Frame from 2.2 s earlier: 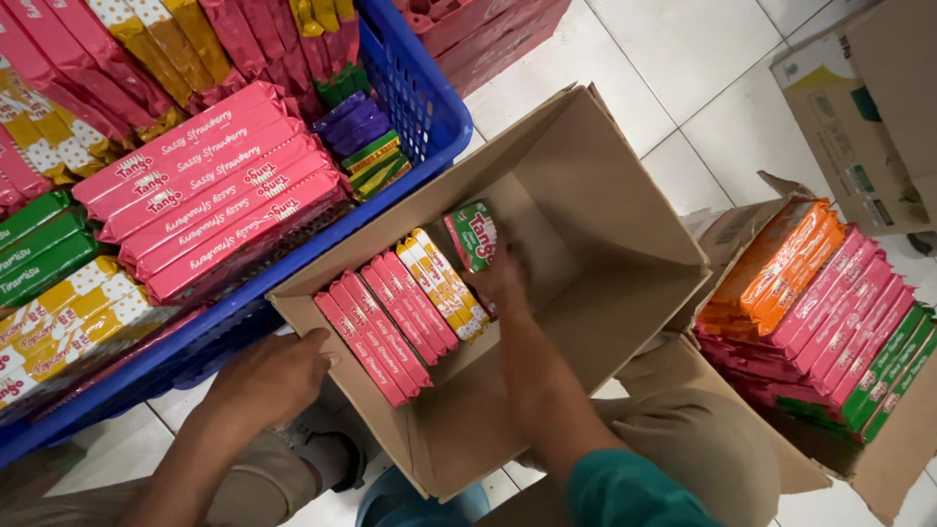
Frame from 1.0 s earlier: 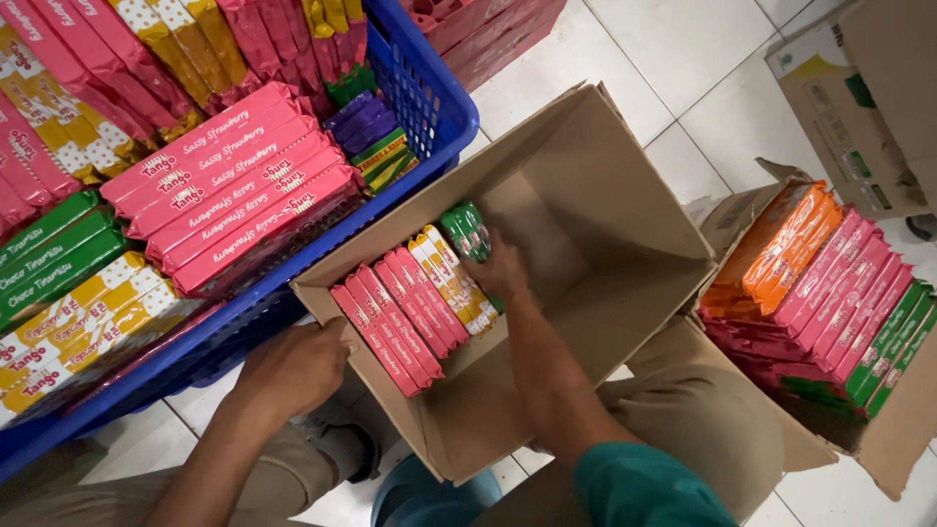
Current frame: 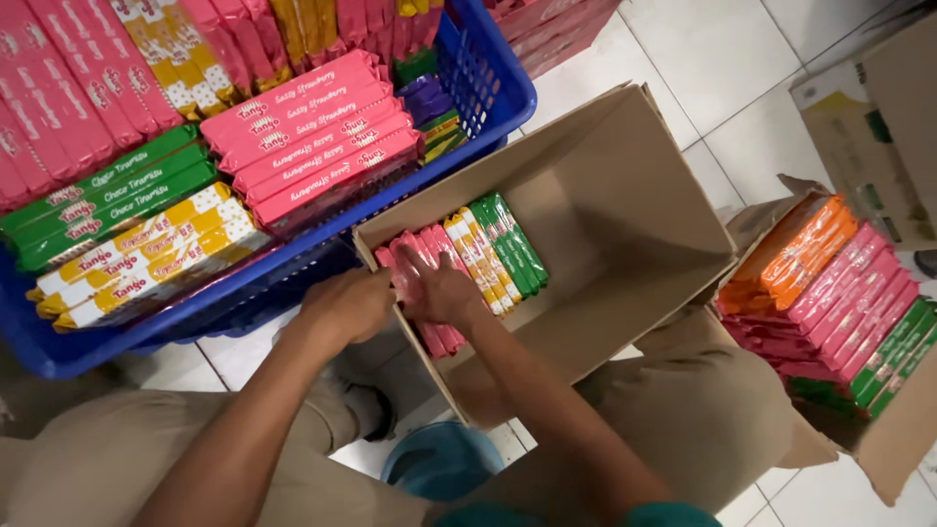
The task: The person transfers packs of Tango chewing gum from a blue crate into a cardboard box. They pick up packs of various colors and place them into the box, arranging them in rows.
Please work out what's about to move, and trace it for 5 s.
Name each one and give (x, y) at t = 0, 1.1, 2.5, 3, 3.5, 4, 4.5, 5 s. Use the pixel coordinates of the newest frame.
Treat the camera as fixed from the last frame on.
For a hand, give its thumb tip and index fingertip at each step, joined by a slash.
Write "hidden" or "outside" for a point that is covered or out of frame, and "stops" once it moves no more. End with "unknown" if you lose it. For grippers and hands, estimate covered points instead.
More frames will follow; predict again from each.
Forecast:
pink Tango pack bundle: (417, 290) (548, 203) (543, 259) (548, 243) stops
pink Tango pack bundle: (239, 38) (239, 38) (239, 38) outside outside outside (537, 224) (480, 260)
left hand: (384, 302)/(391, 289) (388, 310)/(389, 293) (381, 223)/(363, 193) outside outside (191, 30)/outside (501, 298)/(456, 200) (377, 301)/(394, 257)
right hand: (402, 320)/(405, 250) (539, 227)/(568, 202) (496, 266)/(486, 214) (472, 247)/(461, 203) (470, 254)/(455, 194) (479, 199)/(470, 139) (549, 222)/(543, 183) (483, 243)/(489, 258)

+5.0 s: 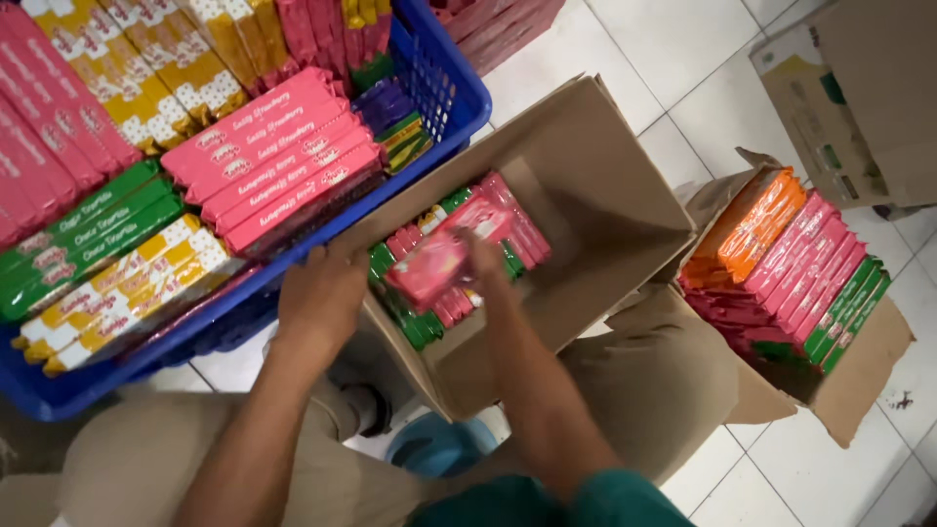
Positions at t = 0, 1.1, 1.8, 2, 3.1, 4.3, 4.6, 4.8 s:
pink Tango pack bundle: (448, 252) (399, 250) stops
yellow and white Tango pack bundle: (242, 32) outside outside (143, 2) (503, 248) (474, 267) stops
pink Tango pack bundle: (307, 26) (307, 26) (307, 26) (307, 26) (307, 26) (307, 26) outside outside
left hand: (349, 304)/(361, 261) (240, 2)/outside outside outside (361, 307)/(375, 275) (328, 173)/(338, 158) outside outside
right hand: (449, 235)/(458, 248) (466, 254)/(454, 203) (485, 236)/(487, 185) (496, 223)/(498, 178) (502, 223)/(524, 214) (486, 179)/(489, 177) (468, 190)/(476, 187) (476, 192)/(482, 192)

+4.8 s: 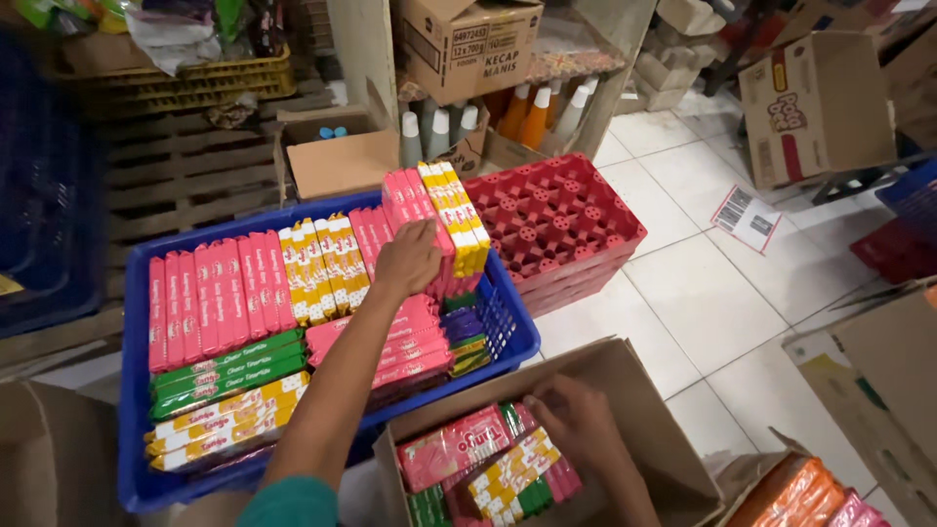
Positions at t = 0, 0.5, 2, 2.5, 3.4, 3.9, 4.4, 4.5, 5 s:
pink Tango pack bundle: (414, 212) (408, 214) (567, 434) (511, 442) (494, 419) stops
yellow and white Tango pack bundle: (455, 215) (455, 215) (455, 215) (455, 215) (455, 215) (462, 203) (448, 213) (446, 215) (523, 328)
left hand: (438, 248)/(434, 224) (444, 231)/(394, 209) (405, 508)/(422, 474) (405, 514)/(426, 474) (432, 398)/(430, 383) (508, 209)/(462, 183) (470, 210)/(419, 185) (458, 211)/(410, 192) (524, 353)/(491, 276)
right hand: (531, 407)/(536, 409) (523, 400)/(526, 402) (568, 420)/(588, 421) (519, 411)/(560, 417) (546, 445)/(550, 408) (522, 424)/(530, 386) (523, 419)/(527, 378) (524, 416)/(528, 377) (572, 352)/(568, 326)

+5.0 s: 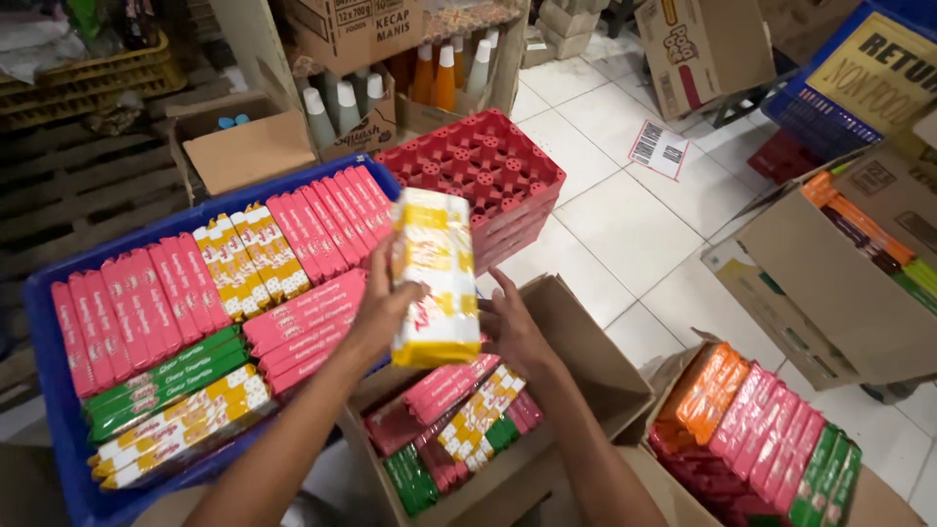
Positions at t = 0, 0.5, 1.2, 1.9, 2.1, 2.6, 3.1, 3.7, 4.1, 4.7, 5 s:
yellow and white Tango pack bundle: (433, 277) (509, 344) (492, 384) (481, 403) (468, 407) (473, 402) (477, 398) stops
pink Tango pack bundle: (307, 348) (307, 348) (307, 348) (307, 348) (307, 348) (332, 324) (335, 327) (383, 305) (492, 355) (578, 334) (553, 339)
left hand: (435, 297)/(399, 235) (423, 441)/(423, 395) (372, 472)/(376, 444) (376, 462)/(382, 442) (363, 431)/(363, 426) (346, 370)/(333, 324) (347, 372)/(341, 318) (384, 359)/(348, 290) (489, 374)/(468, 327) (430, 402)/(438, 357) (432, 399)/(443, 360)
right hand: (493, 294)/(491, 273) (515, 327)/(537, 306) (493, 365)/(545, 366) (464, 384)/(482, 397) (461, 379)/(464, 384) (469, 382)/(462, 359) (461, 388)/(456, 363) (473, 363)/(479, 303) (487, 372)/(497, 332) (562, 359)/(595, 337) (541, 368)/(565, 342)

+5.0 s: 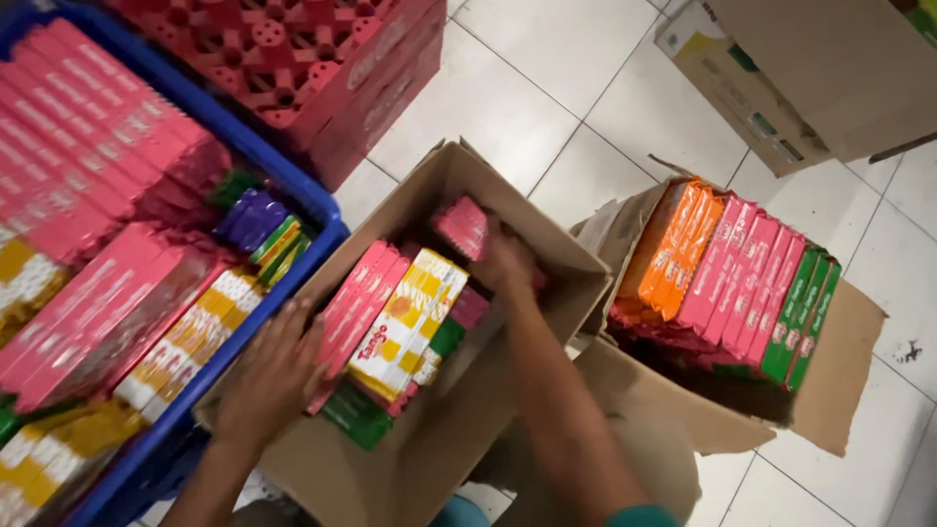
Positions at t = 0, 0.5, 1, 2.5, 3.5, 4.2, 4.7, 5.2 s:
yellow and white Tango pack bundle: (426, 367) (426, 367) (426, 367) (426, 367) (426, 367) (417, 336) (442, 368) (434, 393)
yellow and white Tango pack bundle: (408, 322) (408, 322) (408, 322) (486, 278) (460, 229) (466, 238) stops
pink Tango pack bundle: (471, 231) (444, 235) (433, 239) (427, 242) (427, 242) hidden hidden hidden
left hand: (328, 370)/(321, 324) (329, 368)/(317, 320) (319, 374)/(315, 331) (313, 382)/(308, 349) (325, 396)/(310, 357) (326, 388)/(311, 351) (317, 394)/(306, 361) (305, 400)/(292, 377)
right hand: (466, 266)/(491, 222) (458, 258)/(458, 222) (433, 259)/(446, 216) (470, 274)/(514, 242) (444, 267)/(471, 220) (391, 300)/(439, 259) (427, 337)/(477, 307) (422, 369)/(470, 342)

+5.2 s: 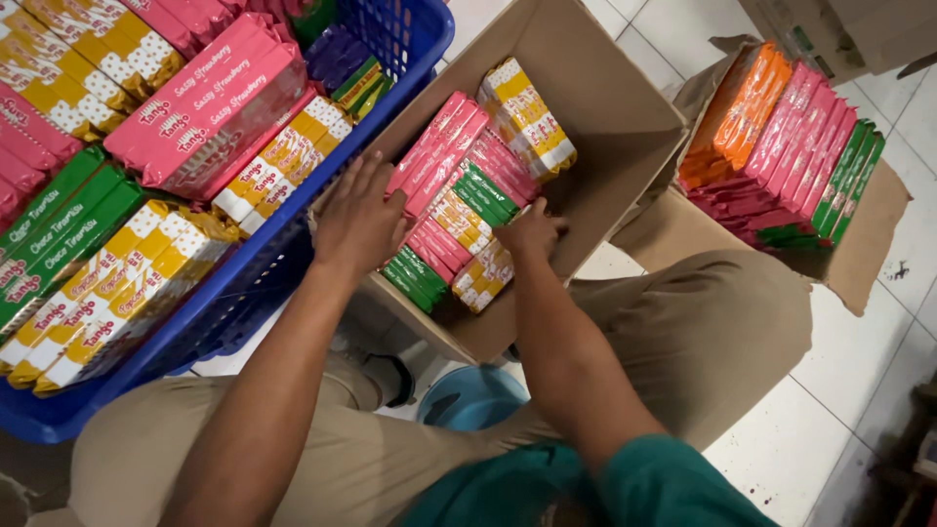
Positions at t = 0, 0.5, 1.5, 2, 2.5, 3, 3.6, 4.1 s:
yellow and white Tango pack bundle: (493, 268) (483, 278) (512, 274) (508, 276) (508, 279) (512, 270) (512, 266) (513, 261)
left hand: (408, 226)/(401, 199) (406, 228)/(399, 203) (466, 320)/(421, 265) (467, 318)/(431, 268) stops
right hand: (491, 235)/(537, 213) (481, 247)/(519, 213) (509, 294)/(490, 261) (500, 296)/(487, 267) (512, 309)/(467, 280) (525, 291)/(491, 253) (508, 272)/(502, 245) (514, 264)/(508, 249)

